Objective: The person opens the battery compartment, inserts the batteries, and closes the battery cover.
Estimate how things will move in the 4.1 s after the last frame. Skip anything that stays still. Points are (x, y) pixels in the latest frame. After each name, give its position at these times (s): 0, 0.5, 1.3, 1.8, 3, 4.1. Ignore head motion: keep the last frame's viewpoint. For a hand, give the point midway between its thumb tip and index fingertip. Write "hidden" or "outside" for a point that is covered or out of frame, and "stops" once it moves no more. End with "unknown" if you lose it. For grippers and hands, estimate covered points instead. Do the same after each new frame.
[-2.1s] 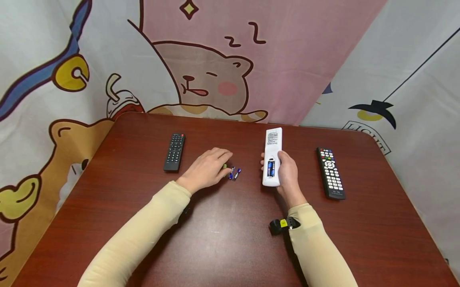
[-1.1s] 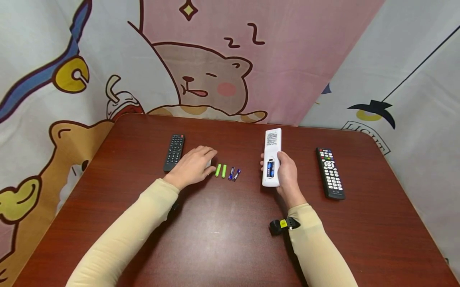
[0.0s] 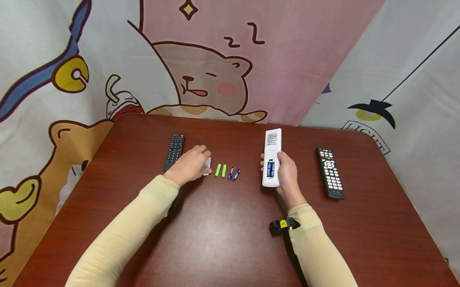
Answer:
white remote control: (272, 158) (271, 158) (269, 159) (267, 158) (262, 158) (261, 159)
white battery cover: (207, 165) (207, 166) (209, 164) (215, 162) (236, 161) (253, 167)
left hand: (214, 166) (217, 164) (219, 159) (224, 156) (246, 155) (262, 159)
right hand: (281, 150) (280, 151) (278, 152) (276, 151) (271, 151) (269, 153)

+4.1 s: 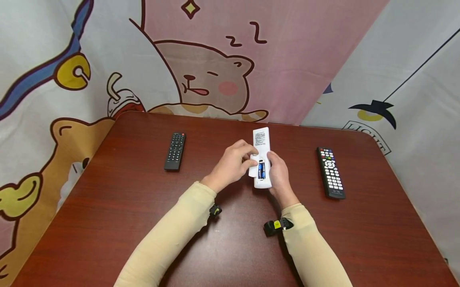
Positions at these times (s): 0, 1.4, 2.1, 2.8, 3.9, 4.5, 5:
white remote control: (262, 158) (261, 157) (261, 156) (262, 156) (264, 155) (266, 155) (271, 154)
white battery cover: (254, 166) (261, 168) (261, 167) (262, 167) (264, 168) (266, 167) (270, 166)
left hand: (263, 159) (267, 160) (267, 161) (268, 161) (268, 163) (261, 158) (246, 153)

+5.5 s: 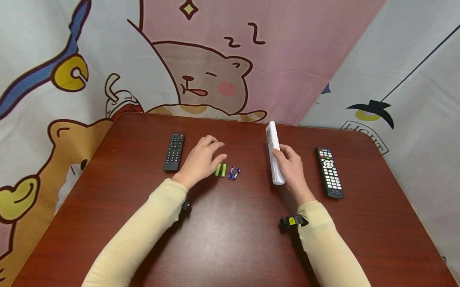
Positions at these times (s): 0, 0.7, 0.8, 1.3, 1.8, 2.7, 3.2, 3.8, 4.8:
white remote control: (275, 153) (281, 154) (283, 154) (288, 156) (293, 159) (299, 162) (301, 164) stops
left hand: (230, 150) (211, 147) (209, 147) (196, 144) (188, 142) (183, 143) (182, 144) stops
right hand: (279, 148) (286, 149) (287, 149) (293, 151) (298, 153) (306, 157) (307, 162) stops

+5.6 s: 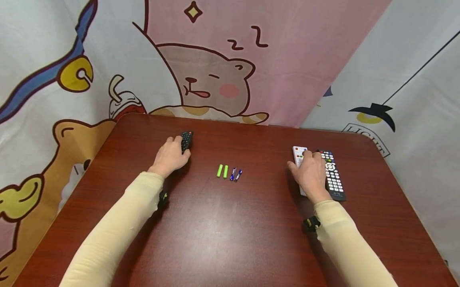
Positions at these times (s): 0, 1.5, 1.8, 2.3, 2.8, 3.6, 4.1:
small black remote control: (185, 147) (204, 141) (209, 142) (214, 145) (219, 148) (225, 151) (225, 151)
left hand: (189, 144) (210, 139) (213, 139) (219, 138) (223, 141) (230, 143) (231, 143)
right hand: (304, 158) (274, 155) (270, 155) (262, 155) (253, 155) (236, 158) (232, 156)

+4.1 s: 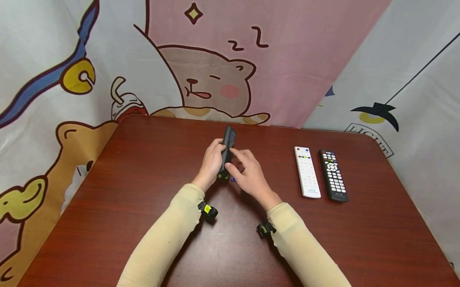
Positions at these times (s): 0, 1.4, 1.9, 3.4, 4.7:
black battery cover: (225, 162) (230, 163) (232, 163) (246, 164) (260, 171)
right hand: (233, 157) (236, 157) (240, 156) (252, 157) (266, 165)

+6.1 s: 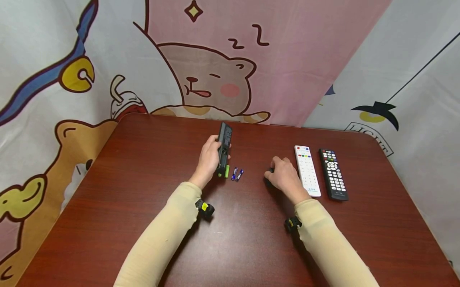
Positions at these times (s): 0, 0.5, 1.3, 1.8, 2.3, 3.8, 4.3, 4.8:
right hand: (275, 171) (276, 171) (268, 166) (259, 166) (252, 170) (245, 171) stops

